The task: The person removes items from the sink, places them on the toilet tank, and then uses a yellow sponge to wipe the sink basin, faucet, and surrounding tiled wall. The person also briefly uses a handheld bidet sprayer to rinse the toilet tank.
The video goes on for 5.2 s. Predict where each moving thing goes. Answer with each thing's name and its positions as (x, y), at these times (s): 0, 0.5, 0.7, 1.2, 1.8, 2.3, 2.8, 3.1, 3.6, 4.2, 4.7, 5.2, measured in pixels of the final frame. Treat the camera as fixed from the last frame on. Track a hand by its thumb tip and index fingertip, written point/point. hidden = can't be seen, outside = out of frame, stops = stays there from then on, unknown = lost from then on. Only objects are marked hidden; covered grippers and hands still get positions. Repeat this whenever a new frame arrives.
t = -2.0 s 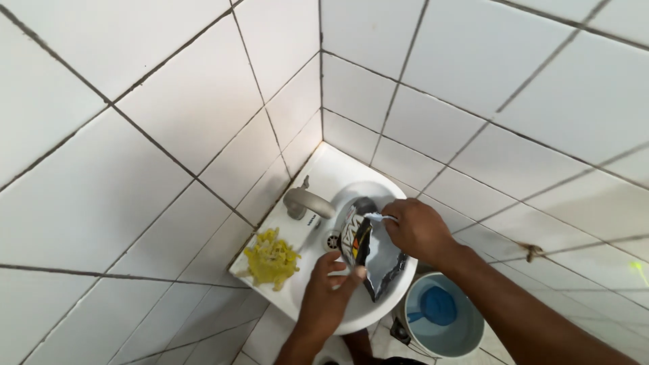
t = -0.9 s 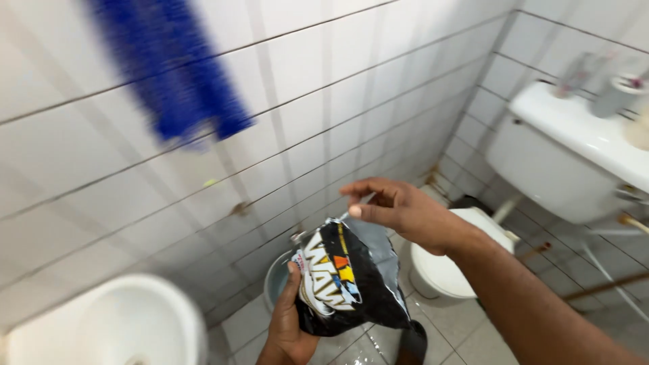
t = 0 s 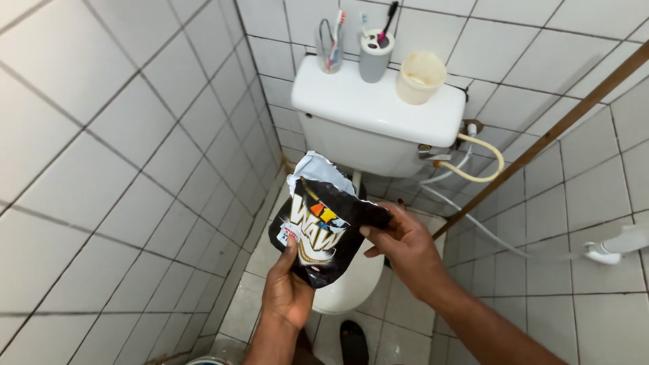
black WAW detergent bag: (322, 223) (477, 287) (487, 289) (483, 302) (485, 300) (479, 301) (485, 301) (481, 299) (509, 309) (509, 309) (509, 309) hidden
left hand: (293, 237)/(305, 223) (457, 297)/(442, 296) (467, 302)/(452, 302) (474, 312)/(464, 311) (487, 312)/(475, 311) (503, 322)/(488, 320) (512, 308)/(497, 304) (516, 310)/(500, 305) (538, 319)/(517, 308) outside outside outside
right hand: (363, 231)/(361, 213) (501, 299)/(503, 302) (507, 304)/(503, 300) (508, 326)/(504, 313) (504, 323)/(504, 310) (497, 318)/(494, 317) (507, 320)/(500, 314) (505, 322)/(505, 314) (532, 311)/(529, 297) outside outside outside

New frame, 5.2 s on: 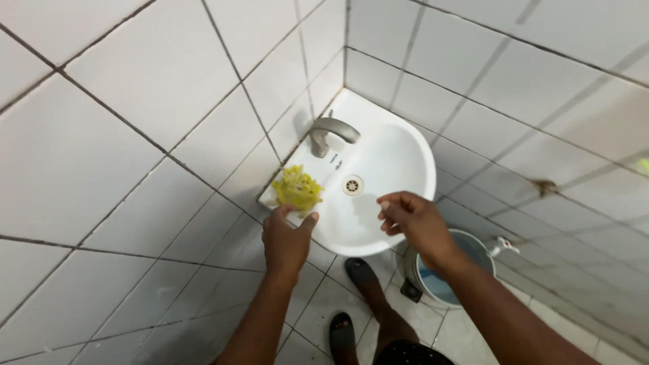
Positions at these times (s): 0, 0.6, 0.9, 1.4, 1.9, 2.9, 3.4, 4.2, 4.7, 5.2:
yellow mesh sponge: (296, 190) (303, 175) (302, 171) (291, 170) (289, 168) (273, 188) (287, 175) (286, 181) (286, 183) (279, 191)
left hand: (318, 216)/(293, 209) (320, 189)/(298, 170) (309, 188)/(296, 167) (293, 179)/(286, 163) (301, 171)/(282, 166) (285, 192)/(268, 184) (302, 178)/(282, 170) (298, 183)/(279, 176) (299, 187)/(281, 180) (292, 195)/(275, 186)
right hand: (383, 204)/(379, 201) (345, 102)/(339, 111) (348, 116)/(344, 121) (353, 146)/(341, 142) (353, 143)/(344, 136) (372, 99)/(370, 96) (361, 137)/(353, 139) (325, 156)/(317, 162) (367, 134)/(362, 139) (359, 130)/(350, 132)

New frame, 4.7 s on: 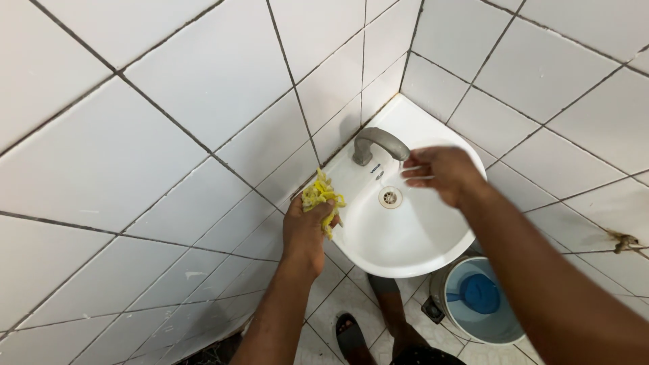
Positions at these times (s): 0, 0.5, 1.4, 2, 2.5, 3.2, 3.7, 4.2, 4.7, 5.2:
yellow mesh sponge: (321, 197) (313, 204) (319, 212) (329, 200) (336, 188) (352, 161) (355, 126) (347, 142) (315, 155) (310, 159)
left hand: (334, 202)/(316, 189) (326, 210)/(309, 196) (331, 220)/(316, 203) (342, 206)/(325, 190) (348, 195)/(331, 178) (365, 172)/(352, 151) (370, 137)/(348, 112) (365, 156)/(341, 129) (331, 165)/(310, 144) (325, 170)/(306, 151)
right hand: (415, 154)/(408, 157) (407, 146)/(396, 147) (451, 228)/(455, 239) (412, 157)/(401, 159) (407, 147)/(396, 148) (411, 156)/(408, 160) outside (423, 140)/(414, 144) (402, 155)/(392, 157) (429, 145)/(423, 142)

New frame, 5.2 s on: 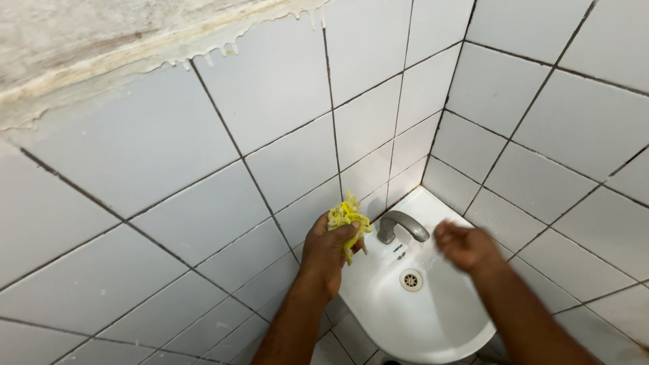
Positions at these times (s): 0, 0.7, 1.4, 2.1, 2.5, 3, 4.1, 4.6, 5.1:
yellow mesh sponge: (348, 220) (344, 239) (327, 241) (320, 251) (316, 257) (328, 249) (335, 247) (333, 249) (328, 250)
left hand: (359, 228)/(344, 214) (355, 250)/(339, 231) (337, 250)/(322, 231) (328, 262)/(323, 242) (326, 269)/(310, 247) (338, 258)/(322, 240) (346, 257)/(332, 238) (344, 258)/(330, 241) (341, 260)/(326, 242)
right hand: (447, 226)/(442, 222) (430, 191)/(428, 191) (426, 240)/(414, 237) (388, 131)/(373, 130) (392, 157)/(395, 155) (426, 247)/(415, 243) (455, 224)/(447, 224) (427, 238)/(422, 244) (427, 239)/(418, 236)

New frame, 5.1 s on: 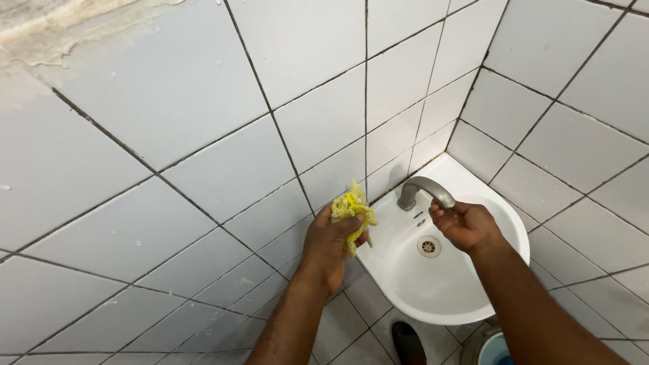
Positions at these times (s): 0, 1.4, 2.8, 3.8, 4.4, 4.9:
yellow mesh sponge: (352, 209) (386, 220) (382, 183) (381, 194) (372, 196) (392, 205)
left hand: (366, 218)/(349, 201) (396, 234)/(384, 210) (396, 193)/(379, 178) (392, 203)/(376, 184) (385, 204)/(368, 187) (401, 214)/(393, 199)

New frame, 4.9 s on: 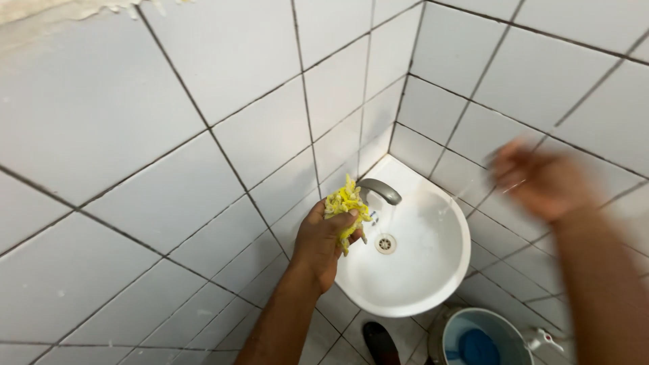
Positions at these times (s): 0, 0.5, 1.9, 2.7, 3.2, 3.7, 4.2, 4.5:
yellow mesh sponge: (346, 206) (365, 210) (391, 172) (411, 163) (383, 168) (381, 176) (389, 165) (377, 178)
left hand: (355, 213)/(346, 200) (375, 219)/(360, 202) (397, 176)/(384, 160) (369, 242)/(351, 221) (351, 249)/(343, 220) (344, 249)/(347, 218) stops
right hand: (520, 150)/(512, 151) (546, 161)/(525, 167) (402, 147)/(380, 172) (411, 170)/(418, 158) (386, 170)/(388, 169) (389, 194)/(379, 180) (393, 179)/(382, 174) (389, 200)/(375, 188)

